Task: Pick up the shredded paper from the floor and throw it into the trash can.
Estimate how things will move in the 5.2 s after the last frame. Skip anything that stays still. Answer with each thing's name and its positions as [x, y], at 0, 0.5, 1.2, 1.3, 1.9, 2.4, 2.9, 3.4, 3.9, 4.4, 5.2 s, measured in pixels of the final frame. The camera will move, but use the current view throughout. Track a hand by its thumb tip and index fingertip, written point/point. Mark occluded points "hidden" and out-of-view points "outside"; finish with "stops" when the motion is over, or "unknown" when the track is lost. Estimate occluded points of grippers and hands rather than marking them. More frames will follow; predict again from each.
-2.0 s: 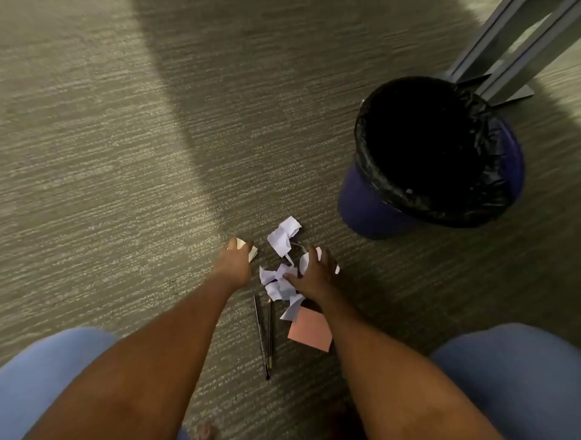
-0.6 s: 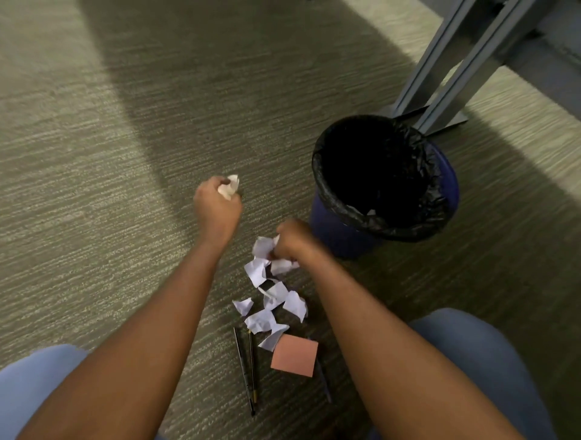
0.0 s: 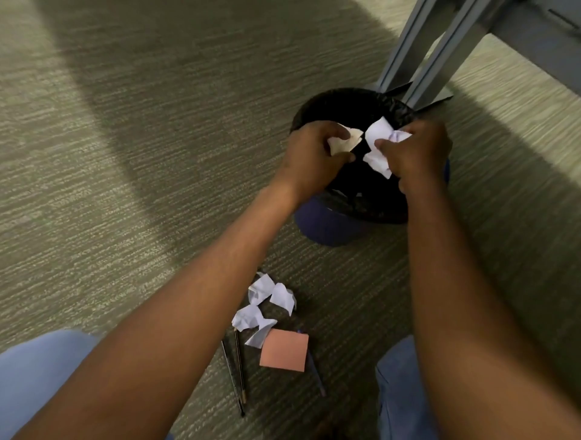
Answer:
folded white paper scrap: [241, 260] [241, 260] [241, 260] [241, 260] [246, 251] [246, 252] [225, 179] [275, 70] [337, 139] hidden hidden
torn white paper scrap with thin strip: [271, 292] [271, 292] [271, 292] [271, 292] [257, 289] [254, 289] [249, 213] [322, 109] [359, 148] hidden hidden
left hand: [352, 155]/[345, 136] [291, 121]/[292, 113] [244, 240]/[235, 242] [242, 252]/[229, 248] [247, 265]/[231, 251] [243, 251]/[236, 246] [221, 175]/[219, 180] [270, 67]/[265, 69] [339, 155]/[328, 148] [278, 122]/[285, 118] [233, 284]/[223, 274]
right hand: [377, 137]/[386, 140] [369, 115]/[375, 110] [278, 255]/[284, 236] [277, 267]/[289, 246] [259, 294]/[274, 268] [264, 281]/[272, 268] [261, 215]/[266, 210] [329, 115]/[326, 120] [368, 144]/[367, 146] [323, 104]/[332, 110] [270, 277]/[276, 275]

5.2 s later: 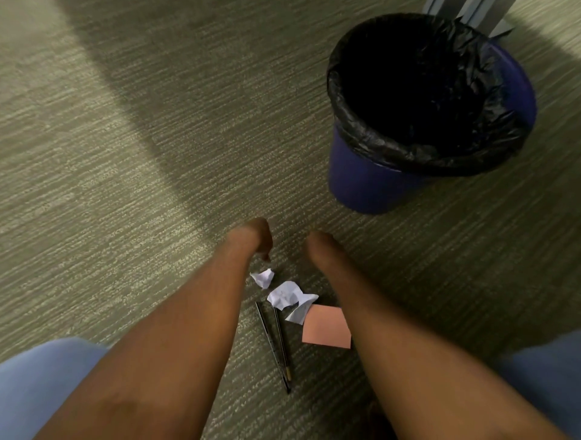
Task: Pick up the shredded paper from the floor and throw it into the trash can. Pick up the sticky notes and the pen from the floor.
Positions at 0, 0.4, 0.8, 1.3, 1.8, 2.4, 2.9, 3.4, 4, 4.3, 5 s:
small white paper scrap: [262, 279] [263, 262] [264, 245] [265, 223] [271, 67] [388, 78] hidden hidden hidden hidden hidden
crumpled white paper scrap with pointed flap: [291, 299] [287, 299] [285, 279] [283, 250] [297, 114] [419, 99] hidden hidden hidden hidden hidden
purple pen: [363, 341] [363, 341] [363, 341] [363, 341] [363, 341] [363, 341] [363, 341] [363, 341] [363, 341] [360, 335] [354, 324]
pair of dark pencils: [277, 346] [277, 346] [277, 346] [277, 346] [277, 346] [277, 346] [277, 346] [277, 346] [277, 346] [289, 361] [284, 331]
right hand: [307, 249]/[313, 248] [291, 288]/[315, 262] unknown

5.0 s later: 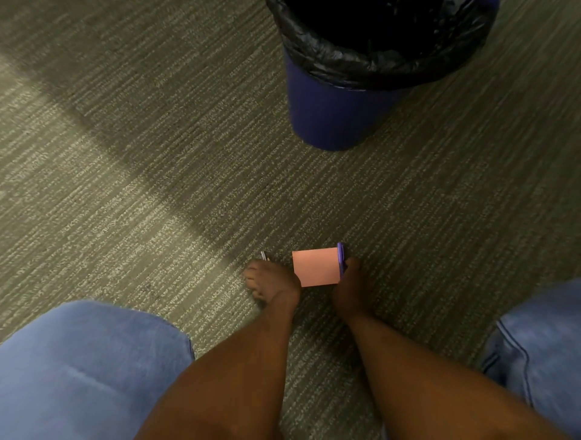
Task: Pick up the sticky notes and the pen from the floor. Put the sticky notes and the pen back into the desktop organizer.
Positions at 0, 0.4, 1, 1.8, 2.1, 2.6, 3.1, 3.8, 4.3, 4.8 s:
orange sticky note pad: [316, 267] [316, 267] [312, 262] [390, 68] hidden hidden hidden hidden hidden hidden
purple pen: [341, 259] [350, 251] [334, 246] hidden hidden hidden hidden hidden hidden hidden
pair of dark pencils: [275, 281] [287, 283] [276, 260] hidden hidden hidden hidden hidden hidden hidden
left hand: [262, 267]/[253, 269] [270, 260]/[264, 257] [270, 256]/[264, 251] [206, 186]/[208, 157] unknown
right hand: [340, 282]/[348, 264] [343, 272]/[349, 261] [311, 268]/[333, 260] [349, 196]/[362, 188] unknown

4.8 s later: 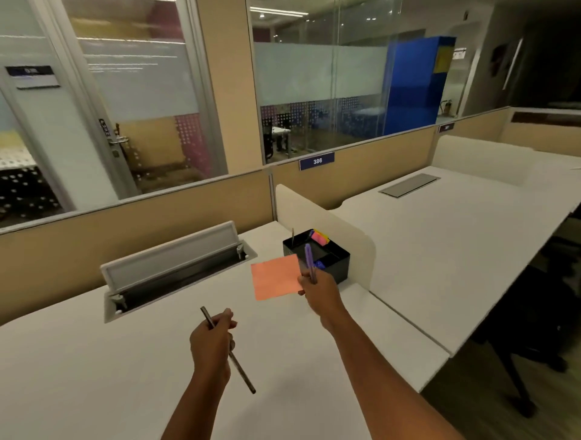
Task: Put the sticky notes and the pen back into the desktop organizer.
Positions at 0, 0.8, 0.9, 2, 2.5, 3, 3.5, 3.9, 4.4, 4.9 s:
orange sticky note pad: [277, 277] [323, 223] [321, 229] hidden [320, 231] stops
purple pen: [310, 264] [324, 210] [319, 212] [309, 213] [287, 233] [273, 250] [275, 247] [301, 207] [292, 221] [288, 230]
pair of dark pencils: [229, 350] [253, 294] [254, 292] [258, 273] [257, 261] [251, 255] [271, 254] [294, 210] [288, 225] [281, 237]
left hand: [230, 313]/[232, 318] [247, 277]/[255, 269] [249, 273]/[255, 268] [245, 251]/[258, 250] [245, 247]/[253, 236] [239, 241]/[244, 227] [277, 240]/[275, 223] [256, 254]/[248, 248] [248, 274]/[238, 270] [249, 277]/[239, 273]
right hand: [300, 278]/[298, 277] [336, 217]/[335, 220] [331, 218]/[331, 221] [317, 219]/[319, 221] [277, 241]/[277, 249] [268, 265]/[265, 267] [270, 260]/[266, 262] [290, 212]/[292, 215] [286, 230]/[288, 233] [285, 242]/[288, 240]

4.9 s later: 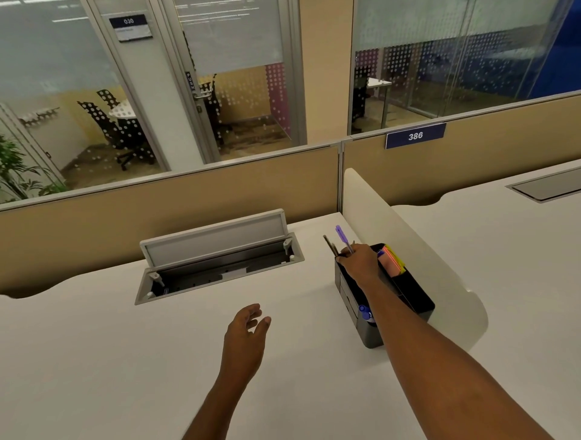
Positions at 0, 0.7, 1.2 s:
purple pen: [346, 241] [390, 212] [374, 241]
right hand: [338, 258]/[344, 254] [382, 214]/[384, 211] [372, 237]/[379, 233]

